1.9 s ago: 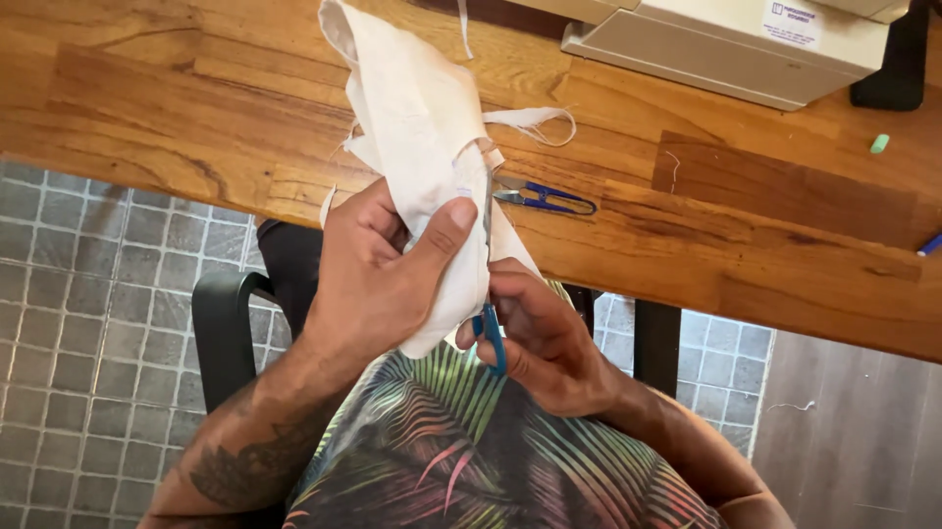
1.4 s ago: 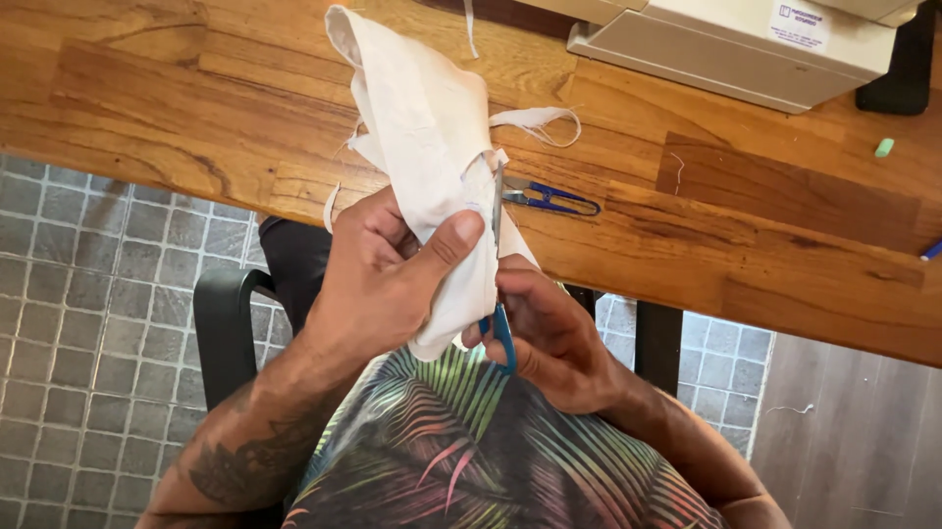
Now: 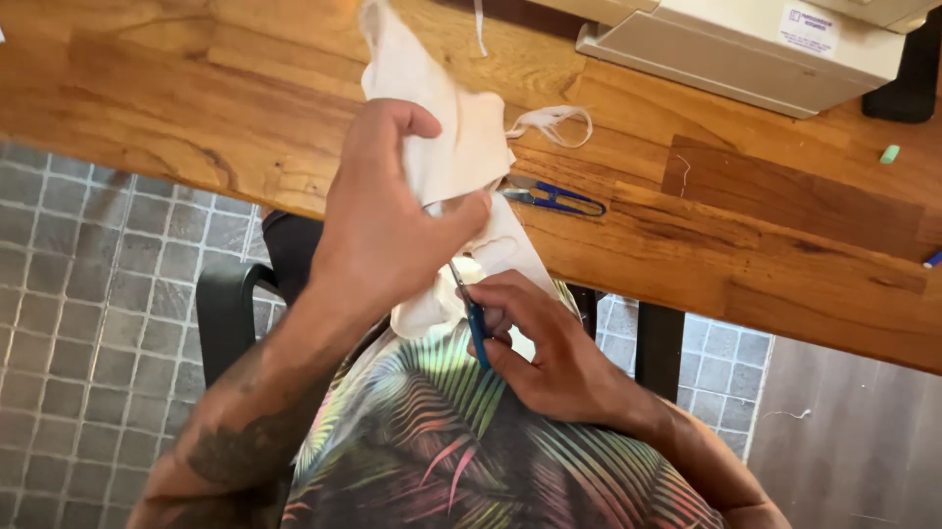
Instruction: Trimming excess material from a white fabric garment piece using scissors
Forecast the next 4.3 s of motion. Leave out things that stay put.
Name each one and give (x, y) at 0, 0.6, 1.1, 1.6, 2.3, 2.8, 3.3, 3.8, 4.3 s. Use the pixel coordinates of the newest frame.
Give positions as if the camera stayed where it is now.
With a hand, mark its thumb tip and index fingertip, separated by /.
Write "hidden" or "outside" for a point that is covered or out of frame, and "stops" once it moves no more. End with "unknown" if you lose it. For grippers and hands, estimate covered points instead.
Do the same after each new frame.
white fabric garment piece: (459, 176) (434, 182) (436, 179) (404, 174) (396, 153) (385, 170) (415, 162) (412, 158) (411, 168)
teal-handled scissors: (471, 309) (478, 300) (477, 313) (473, 310) (507, 311) (506, 325) (510, 325) (504, 328) (501, 319)
left hand: (475, 193)/(429, 134) (375, 118)/(421, 125) (387, 109)/(377, 140) (205, 50)/(299, 11) (318, 84)/(300, 25) (268, 141)/(326, 91) (354, 121)/(327, 91) (464, 244)/(492, 184) (475, 261)/(477, 253)
right hand: (482, 342)/(464, 292) (483, 354)/(461, 302) (472, 356)/(458, 306) (477, 366)/(459, 314) (524, 350)/(507, 307) (541, 360)/(501, 338) (513, 368)/(495, 331) (516, 387)/(491, 340) (504, 372)/(485, 322)

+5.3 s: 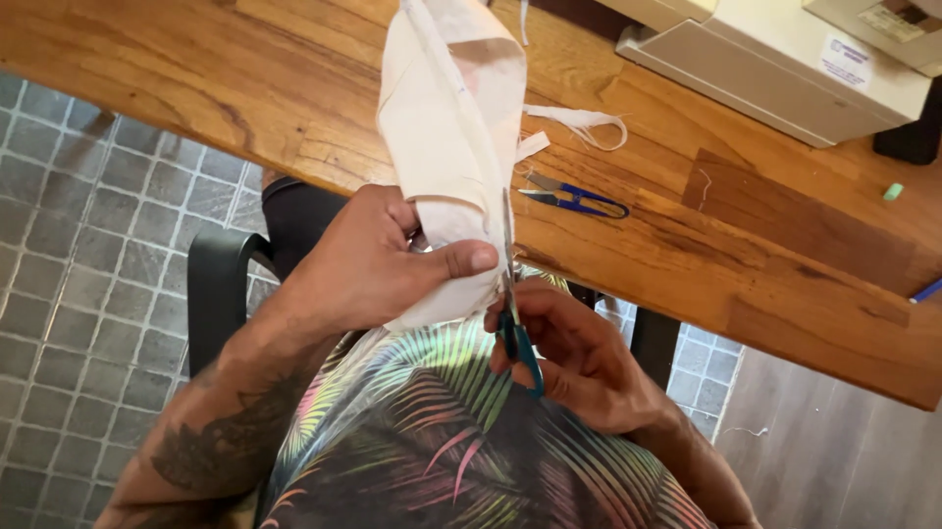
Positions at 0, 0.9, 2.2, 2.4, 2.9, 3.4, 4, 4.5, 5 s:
left hand: (497, 256)/(472, 276) (492, 273)/(475, 284) (503, 244)/(477, 225) (478, 221)/(469, 230) (492, 219)/(481, 244) (491, 232)/(478, 249) (494, 243)/(485, 257) (496, 243)/(486, 260) (494, 256)/(489, 246)
right hand: (523, 370)/(498, 324) (506, 363)/(493, 309) (497, 350)/(495, 292) (507, 356)/(487, 303) (514, 352)/(491, 305) (512, 355)/(504, 298) (508, 358)/(495, 303) stops

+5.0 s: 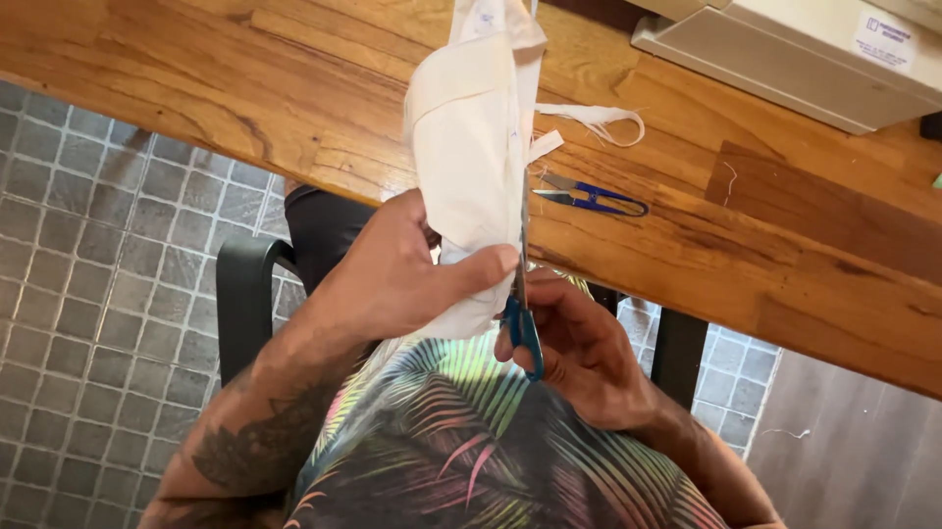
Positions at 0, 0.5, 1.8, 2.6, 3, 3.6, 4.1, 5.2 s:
white fabric garment piece: (471, 169) (468, 171) (464, 168) (483, 184) (477, 197) (500, 182) stops
teal-handled scissors: (521, 301) (522, 302) (516, 292) (541, 286) (536, 315) (541, 299) (543, 290) (540, 288)
left hand: (508, 256)/(504, 245) (505, 206)/(471, 235) (501, 218)/(505, 215) (443, 193)/(421, 166) (413, 227)/(470, 236) (533, 226)/(527, 202) (529, 229)/(529, 191) (532, 219)/(518, 222)
right hand: (525, 357)/(509, 305) (525, 359)/(507, 311) (519, 346)/(502, 295) (545, 342)/(531, 286) (542, 368)/(523, 319) (543, 357)/(527, 309) (537, 349)/(520, 298) (537, 343)/(522, 291)

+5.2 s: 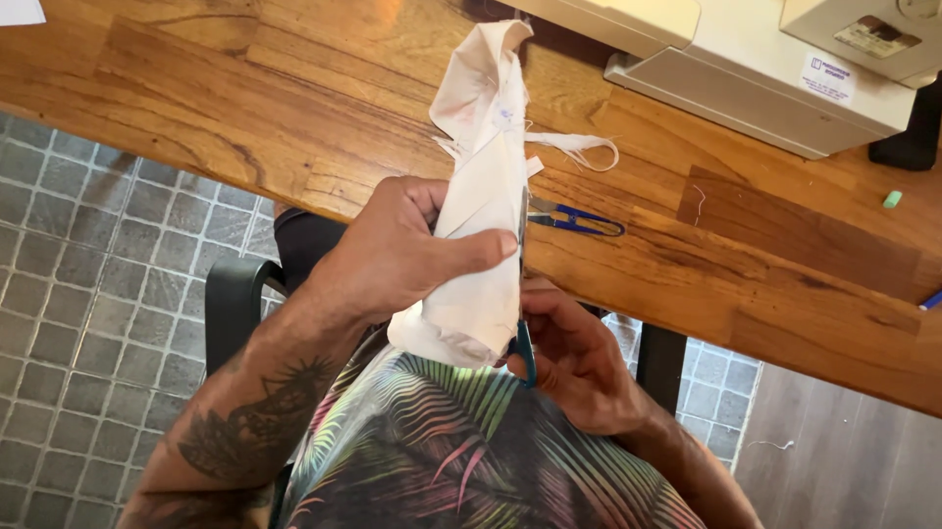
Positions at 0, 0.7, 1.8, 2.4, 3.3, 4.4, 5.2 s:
white fabric garment piece: (478, 209) (481, 219) (484, 216) (489, 227) (485, 233) (487, 248) (491, 271)
left hand: (512, 243)/(500, 246) (513, 258)/(493, 262) (515, 233)/(511, 237) (517, 251)/(506, 261) (516, 267)/(508, 269) (526, 194)/(528, 190) (526, 222)/(520, 231)
right hand: (519, 361)/(504, 312) (523, 357)/(503, 303) (521, 360)/(503, 306) (524, 357)/(504, 293) (522, 350)/(508, 288) (523, 349)/(519, 291) (528, 353)/(517, 290)

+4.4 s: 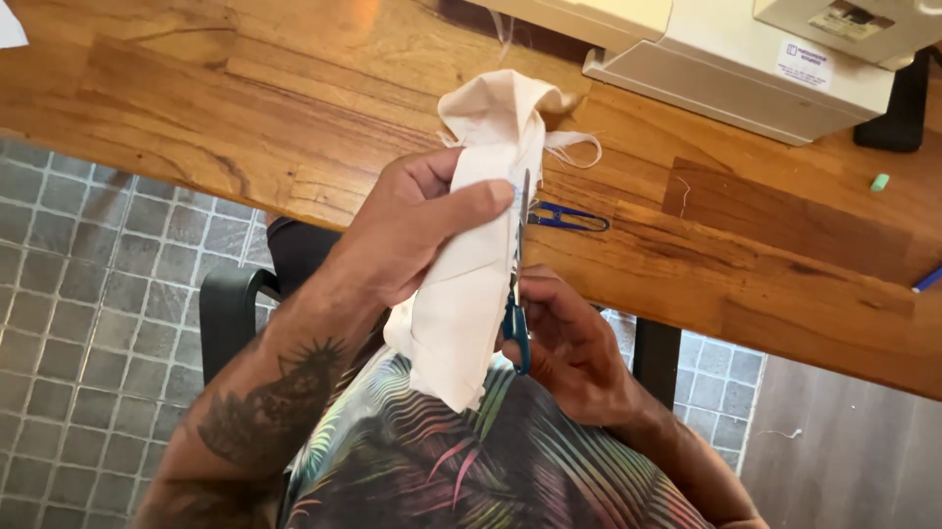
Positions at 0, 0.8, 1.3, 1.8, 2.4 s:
white fabric garment piece: (471, 250) (475, 272) (472, 270) (462, 254) (434, 211)
teal-handled scissors: (517, 294) (520, 298) (521, 303) (503, 305) (534, 325)
left hand: (506, 194)/(509, 189) (507, 222)/(503, 231) (507, 233)/(480, 98) (441, 98)/(469, 107) (323, 43)/(315, 21)
right hand: (512, 348)/(505, 291) (515, 352)/(503, 290) (516, 357)/(506, 305) (496, 358)/(490, 309) (526, 370)/(513, 326)

